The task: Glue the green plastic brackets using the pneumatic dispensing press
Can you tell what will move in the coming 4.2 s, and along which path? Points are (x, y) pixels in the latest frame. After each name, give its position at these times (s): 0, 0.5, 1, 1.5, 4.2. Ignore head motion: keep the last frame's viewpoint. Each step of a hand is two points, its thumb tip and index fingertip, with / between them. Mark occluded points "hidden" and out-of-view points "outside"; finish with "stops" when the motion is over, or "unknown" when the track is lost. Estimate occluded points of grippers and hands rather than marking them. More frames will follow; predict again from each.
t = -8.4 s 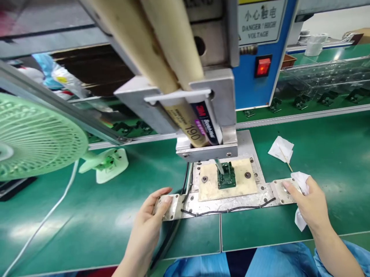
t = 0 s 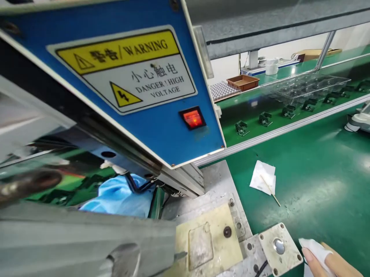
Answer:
green plastic bracket: hidden hidden outside (202, 252) (208, 234)
white wiping cloth: hidden hidden (321, 266) (320, 263) (291, 211)

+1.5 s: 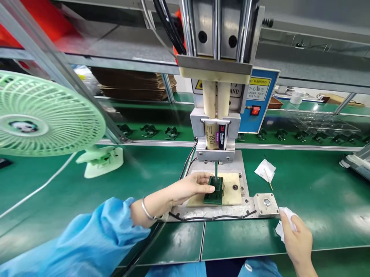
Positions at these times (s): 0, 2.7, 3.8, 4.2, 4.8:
white wiping cloth: (286, 222) (276, 198) (275, 203) (275, 205) (277, 206)
left hand: (216, 190)/(216, 182) (160, 194)/(163, 193) (159, 195)/(162, 193) (162, 197)/(162, 195) (162, 197)/(160, 196)
right hand: (281, 214)/(287, 233) (267, 194)/(273, 198) (266, 196)/(270, 200) (267, 197)/(274, 207) (268, 198)/(279, 212)

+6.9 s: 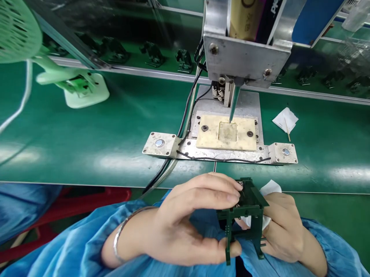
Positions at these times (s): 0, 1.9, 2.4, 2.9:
white wiping cloth: (263, 208) hidden hidden (290, 168)

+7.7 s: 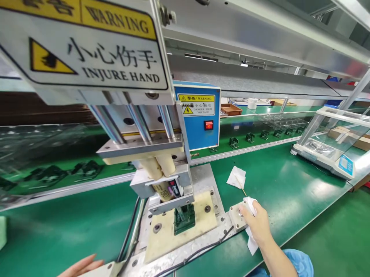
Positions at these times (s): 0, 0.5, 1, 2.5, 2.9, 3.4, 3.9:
green plastic bracket: (184, 219) (184, 219) (184, 219) outside outside outside outside
white wiping cloth: (251, 215) (253, 219) (254, 219) outside outside outside outside
right hand: (241, 206)/(244, 211) (243, 209)/(253, 217) (244, 209)/(256, 220) unknown

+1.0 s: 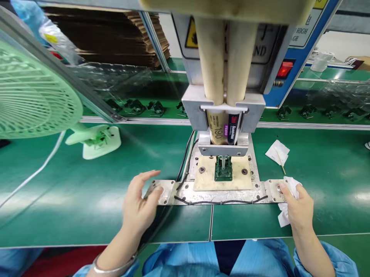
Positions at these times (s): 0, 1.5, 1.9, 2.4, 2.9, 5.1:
green plastic bracket: (223, 169) outside outside outside (233, 273) hidden
white wiping cloth: (289, 196) outside outside (305, 263) outside hidden

